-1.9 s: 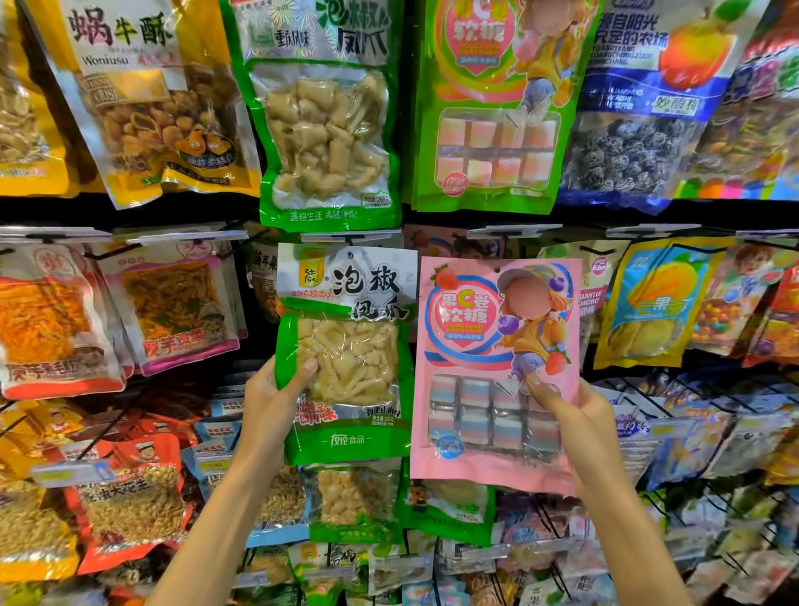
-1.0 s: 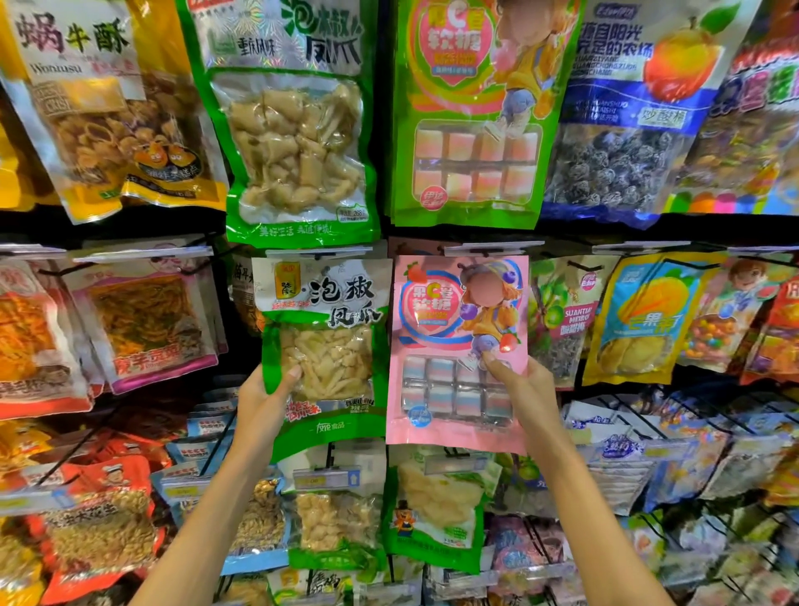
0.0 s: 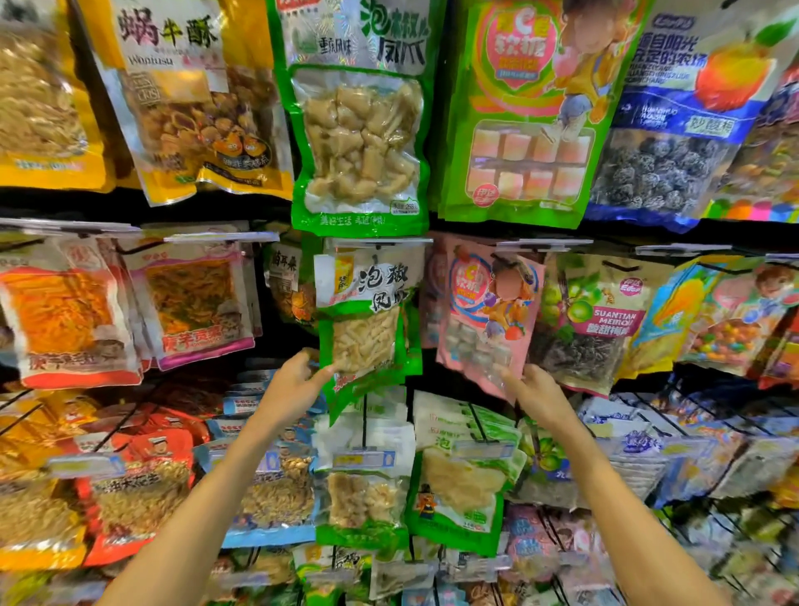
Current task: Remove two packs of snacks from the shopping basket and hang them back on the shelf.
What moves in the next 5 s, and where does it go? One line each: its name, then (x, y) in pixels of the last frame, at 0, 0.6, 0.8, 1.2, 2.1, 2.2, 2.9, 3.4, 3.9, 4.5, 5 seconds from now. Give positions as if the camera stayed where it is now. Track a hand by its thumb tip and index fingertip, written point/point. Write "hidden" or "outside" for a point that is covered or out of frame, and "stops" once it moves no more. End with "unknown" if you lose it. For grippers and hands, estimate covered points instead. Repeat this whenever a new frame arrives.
left hand: (335, 361)/(327, 360) (281, 422)/(279, 382) (234, 464)/(233, 417) outside outside outside outside outside outside outside outside
right hand: (495, 364)/(511, 388) (470, 444)/(492, 404) (422, 480)/(447, 435) (242, 588)/(280, 510) outside outside outside outside outside outside outside

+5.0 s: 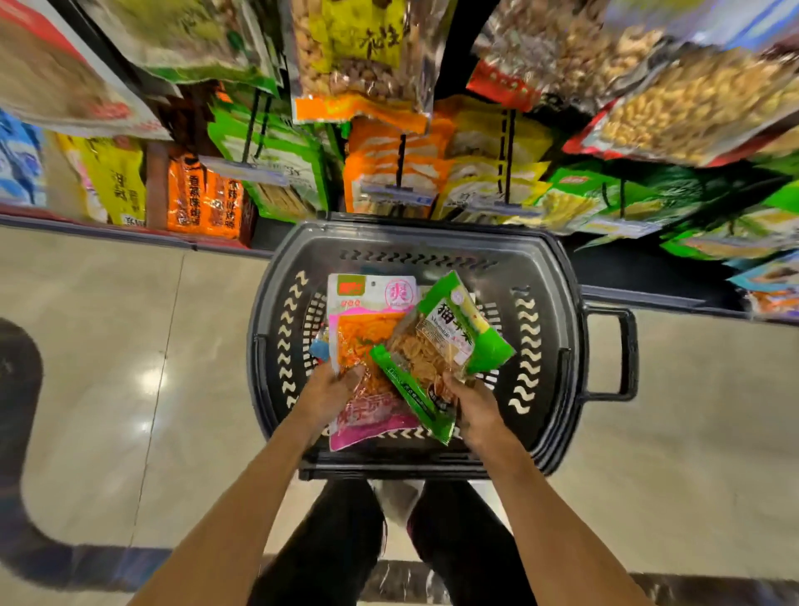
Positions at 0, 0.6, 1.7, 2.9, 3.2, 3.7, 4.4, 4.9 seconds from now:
pink and white konjac snack pack: (368, 359) (299, 517) hidden hidden hidden hidden hidden hidden
green cat-ear crisp pack: (439, 354) (757, 437) hidden hidden hidden hidden hidden hidden
left hand: (363, 366)/(371, 363) outside/(257, 537) unknown
right hand: (438, 378)/(443, 369) outside unknown

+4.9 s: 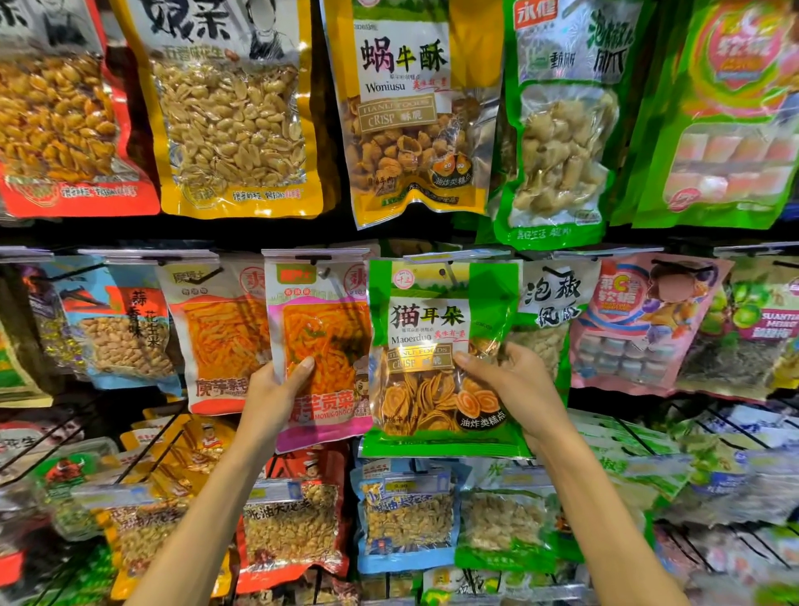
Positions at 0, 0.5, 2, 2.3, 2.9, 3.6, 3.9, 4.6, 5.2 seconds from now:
pink and white konjac snack pack: (321, 350) (322, 344) (339, 329) stops
green cat-ear crisp pack: (443, 359) (436, 342) (445, 332) stops
left hand: (310, 356)/(316, 355) (310, 350)/(317, 356) (155, 423)/(167, 380) outside/(20, 427) outside outside outside outside outside
right hand: (458, 359)/(462, 348) (443, 338)/(460, 328) (320, 425)/(365, 386) (160, 485)/(214, 430) outside/(166, 586) outside outside outside outside

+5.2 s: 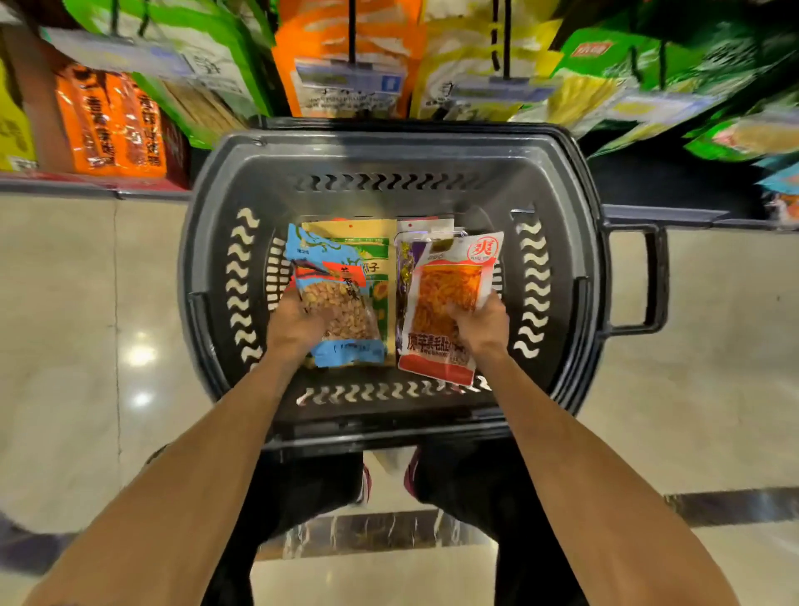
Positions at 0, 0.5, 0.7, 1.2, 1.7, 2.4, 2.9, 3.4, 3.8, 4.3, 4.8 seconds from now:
blue peanut pack: (335, 297) (176, 276) hidden hidden hidden hidden hidden hidden hidden hidden hidden
red and white konjac snack pack: (449, 306) (753, 260) hidden hidden hidden hidden hidden hidden hidden hidden hidden
left hand: (334, 311)/(319, 298) (84, 400)/(41, 285) unknown
right hand: (449, 304)/(465, 299) outside unknown

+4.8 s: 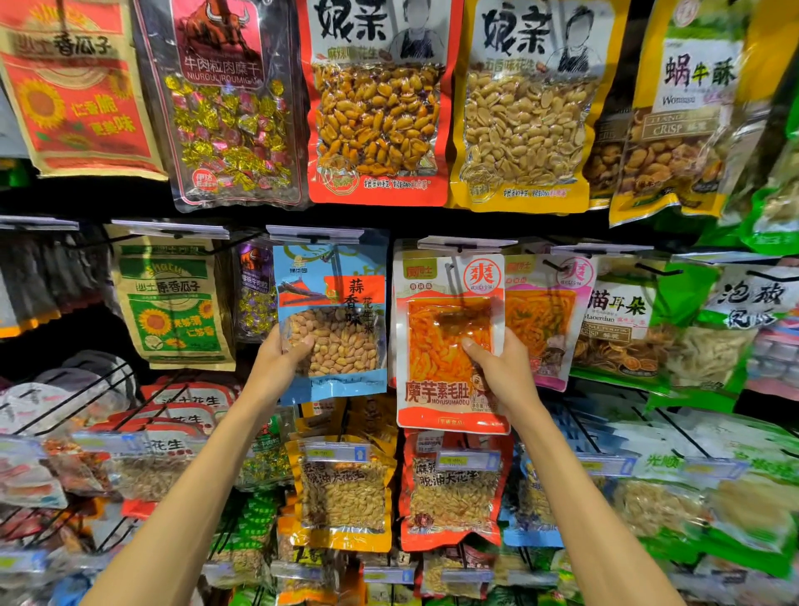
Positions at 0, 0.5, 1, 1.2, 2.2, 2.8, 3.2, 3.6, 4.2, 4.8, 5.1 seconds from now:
blue peanut pack: (331, 320) (332, 315) (323, 301) stops
red and white konjac snack pack: (451, 341) (444, 330) (429, 324) stops
left hand: (312, 331)/(297, 313) (314, 343)/(310, 328) (282, 396)/(271, 374) (263, 415)/(259, 376) outside/(237, 600) outside outside outside outside outside outside
right hand: (464, 338)/(469, 330) (457, 356)/(456, 375) (453, 413)/(483, 381) (429, 429)/(459, 389) outside outside outside outside outside outside outside

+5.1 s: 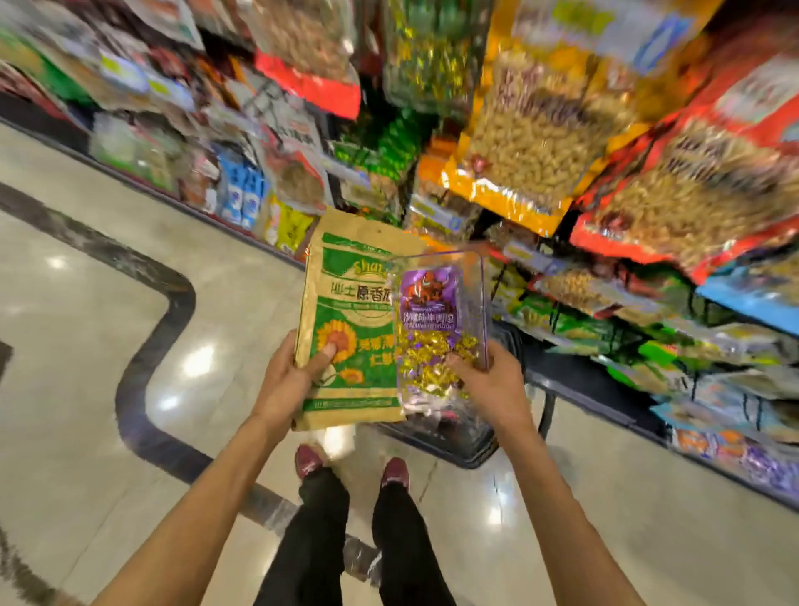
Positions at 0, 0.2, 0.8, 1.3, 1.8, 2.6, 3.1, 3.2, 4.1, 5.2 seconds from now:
green and tan sunflower seed bag: (356, 321) (284, 292) hidden hidden hidden outside outside outside outside outside
clear purple-label beef cube pack: (439, 332) (404, 310) outside hidden hidden hidden hidden outside outside outside
left hand: (334, 344)/(328, 330) (271, 325)/(270, 305) outside outside outside outside outside outside outside outside
right hand: (449, 355)/(457, 343) (423, 349)/(434, 328) unknown

